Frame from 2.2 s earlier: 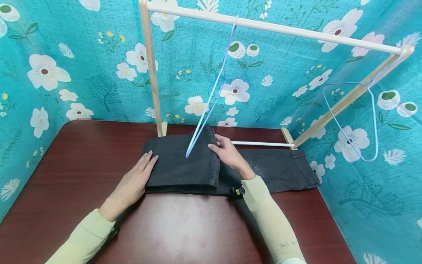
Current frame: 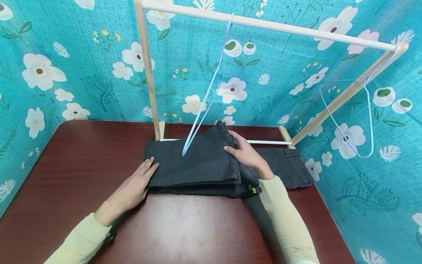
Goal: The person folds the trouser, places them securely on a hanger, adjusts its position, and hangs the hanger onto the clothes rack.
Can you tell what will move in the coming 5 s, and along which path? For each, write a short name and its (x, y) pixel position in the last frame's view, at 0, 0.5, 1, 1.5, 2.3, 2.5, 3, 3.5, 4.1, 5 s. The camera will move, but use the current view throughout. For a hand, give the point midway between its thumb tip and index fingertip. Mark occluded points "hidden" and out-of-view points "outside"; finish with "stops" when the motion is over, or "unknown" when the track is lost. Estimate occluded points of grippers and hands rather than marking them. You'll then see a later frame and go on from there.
dark gray trousers: (212, 166) (218, 166) (222, 167) (226, 167) (230, 167) (231, 168) (229, 169) (230, 169) (229, 172) (212, 175)
left hand: (154, 174) (166, 179) (174, 181) (179, 183) (184, 184) (187, 186) (190, 188) (189, 189) (184, 186) (163, 185)
right hand: (227, 138) (238, 138) (244, 140) (253, 141) (270, 142) (271, 145) (271, 159) (272, 163) (268, 169) (253, 175)

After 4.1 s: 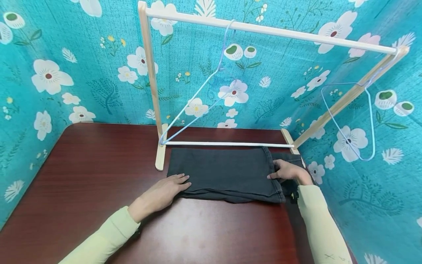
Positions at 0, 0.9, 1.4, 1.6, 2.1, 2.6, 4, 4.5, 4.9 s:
dark gray trousers: (231, 174) (214, 177) (203, 178) (197, 179) (192, 179) (191, 179) (194, 177) (199, 177) (203, 177)
left hand: (186, 188) (165, 186) (147, 187) (138, 189) (130, 192) (130, 195) (132, 189) (137, 189) (142, 189)
right hand: (271, 171) (255, 177) (243, 179) (238, 179) (233, 177) (232, 174) (237, 163) (248, 160) (256, 159)

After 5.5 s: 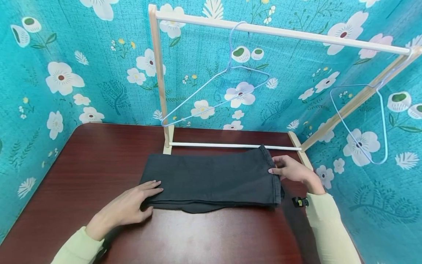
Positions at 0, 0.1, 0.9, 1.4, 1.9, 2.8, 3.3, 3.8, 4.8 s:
dark gray trousers: (212, 180) (212, 180) (214, 181) (216, 181) (217, 182) (218, 182) (217, 182) (212, 183) (203, 186)
right hand: (270, 168) (270, 169) (272, 175) (273, 182) (277, 174) (281, 171) (267, 185) (263, 189) (241, 117)

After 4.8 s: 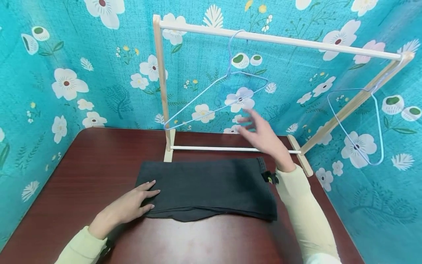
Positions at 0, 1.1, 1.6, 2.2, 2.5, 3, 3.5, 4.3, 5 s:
light blue wire hanger: (224, 92) (220, 92) (219, 94) (215, 95) (213, 103) (211, 120) (210, 135) (204, 158) (204, 170)
right hand: (241, 121) (226, 68) (225, 68) (221, 71) (217, 87) (215, 109) (215, 126) (214, 145) (217, 154)

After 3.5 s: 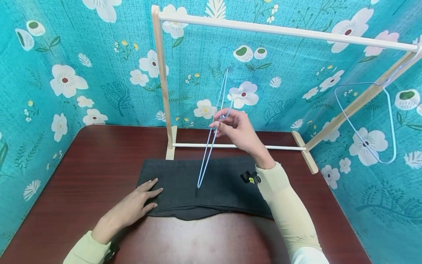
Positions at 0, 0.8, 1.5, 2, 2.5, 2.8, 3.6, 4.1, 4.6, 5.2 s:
light blue wire hanger: (213, 132) (207, 156) (207, 168) (207, 170) (199, 175) (195, 177) (188, 187) stops
right hand: (218, 123) (217, 142) (220, 152) (225, 154) (218, 161) (214, 165) (208, 177) stops

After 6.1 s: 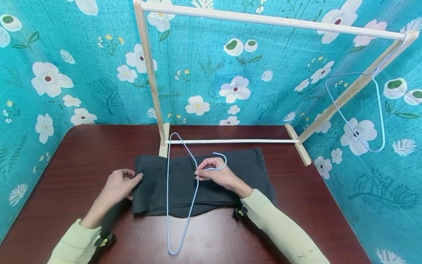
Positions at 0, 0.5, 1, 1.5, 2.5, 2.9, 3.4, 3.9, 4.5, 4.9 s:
dark gray trousers: (203, 186) (207, 186) (212, 188) (215, 188) stops
left hand: (143, 177) (156, 174) (174, 170) (191, 175) (196, 191) (197, 193) (198, 194) (191, 183) stops

